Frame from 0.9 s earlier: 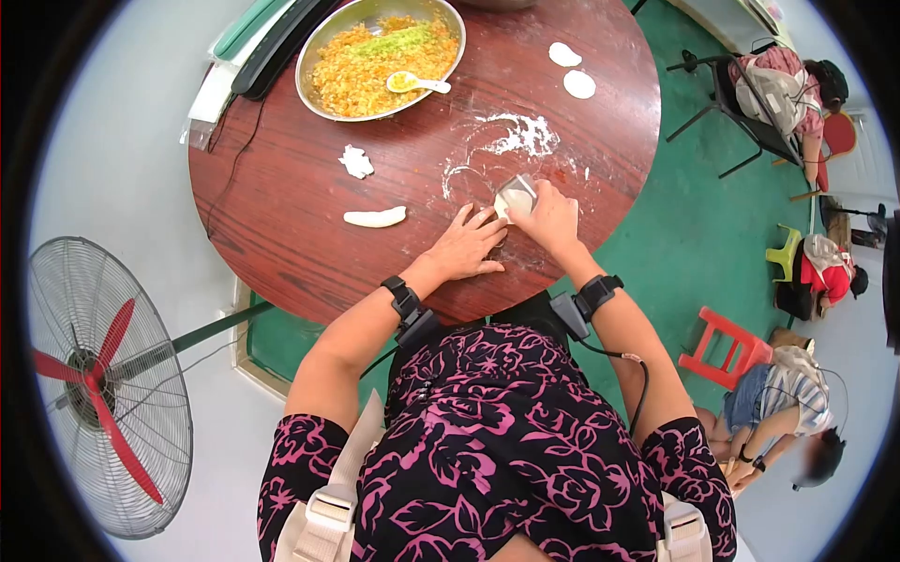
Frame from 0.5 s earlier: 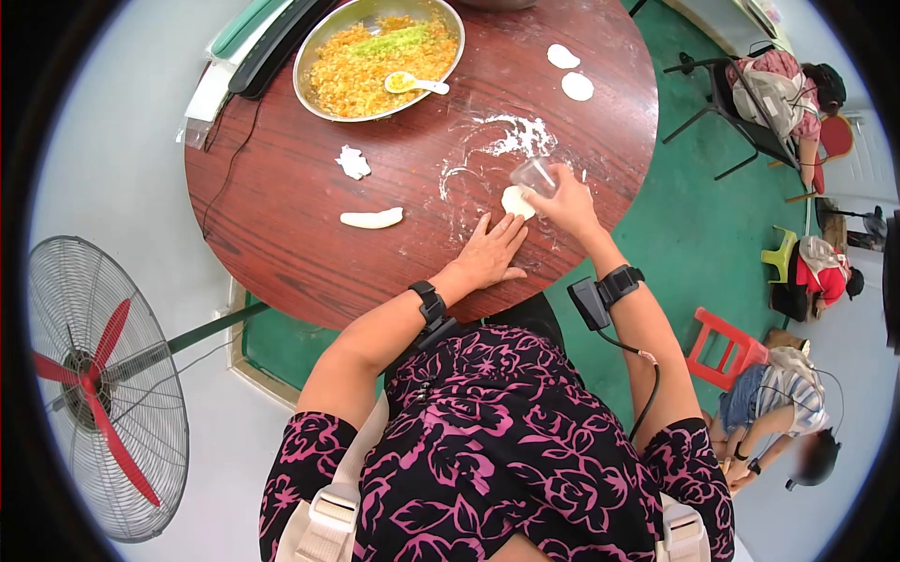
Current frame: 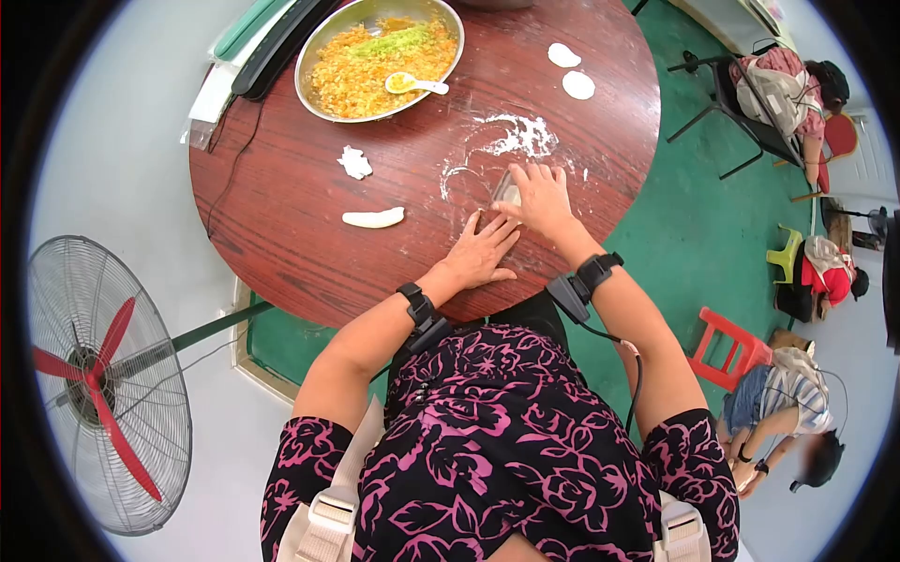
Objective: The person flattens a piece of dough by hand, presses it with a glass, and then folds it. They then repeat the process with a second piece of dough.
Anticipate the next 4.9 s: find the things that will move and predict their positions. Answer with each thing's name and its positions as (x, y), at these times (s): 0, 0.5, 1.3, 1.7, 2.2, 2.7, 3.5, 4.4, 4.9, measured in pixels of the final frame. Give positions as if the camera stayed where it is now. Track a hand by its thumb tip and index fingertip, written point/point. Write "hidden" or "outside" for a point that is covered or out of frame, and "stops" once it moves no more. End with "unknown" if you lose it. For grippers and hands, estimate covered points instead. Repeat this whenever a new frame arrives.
clear glass cup: (509, 191) (552, 188) (494, 183) (493, 191) (520, 187) (490, 191) (566, 218) (558, 211) (559, 224)
flat round dough wrapper: (510, 201) (518, 205) (503, 208) (496, 200) (497, 205) (490, 201) (503, 207) (458, 153) (483, 195)
left hand: (513, 276)/(515, 231) (511, 266)/(513, 223) (512, 275)/(509, 228) (509, 271)/(508, 226) (509, 266)/(506, 222) (504, 273)/(502, 229) (499, 205)/(489, 193) (461, 161)/(456, 155) (488, 211)/(486, 202)
right hand: (499, 211)/(513, 168) (539, 182)/(556, 172) (490, 207)/(491, 161) (490, 210)/(501, 165) (513, 203)/(528, 167) (485, 215)/(495, 171) (560, 210)/(563, 211) (552, 224)/(564, 191) (552, 239)/(567, 206)

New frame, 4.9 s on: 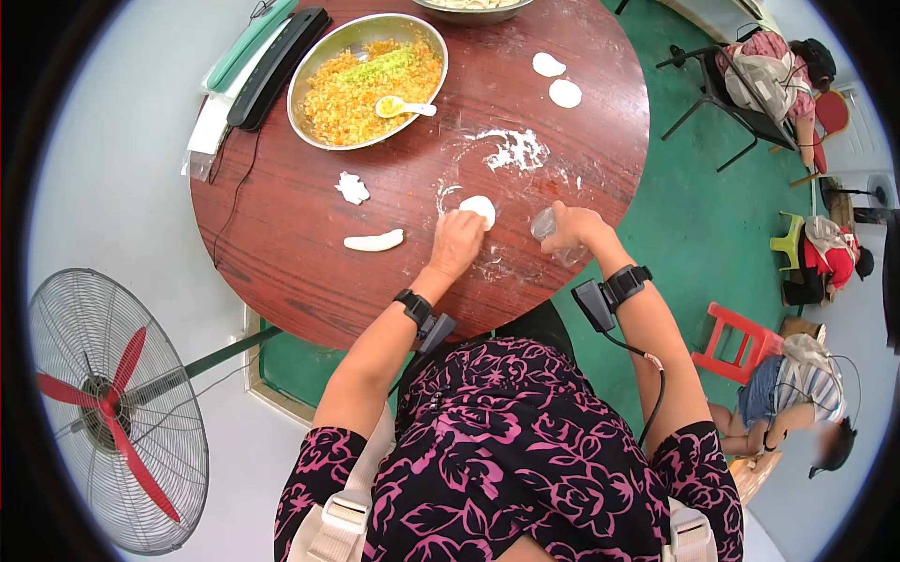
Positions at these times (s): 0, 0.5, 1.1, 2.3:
clear glass cup: (555, 235) (546, 217) (553, 213) (553, 213)
flat round dough wrapper: (478, 212) (482, 221) (484, 225) (482, 250)
left hand: (484, 227)/(482, 218) (480, 225)/(467, 213) (479, 221)/(475, 216) (474, 241)/(476, 241)
right hand: (549, 251)/(562, 216) (545, 226)/(552, 209) (482, 235)/(497, 210) (490, 247)/(489, 248)

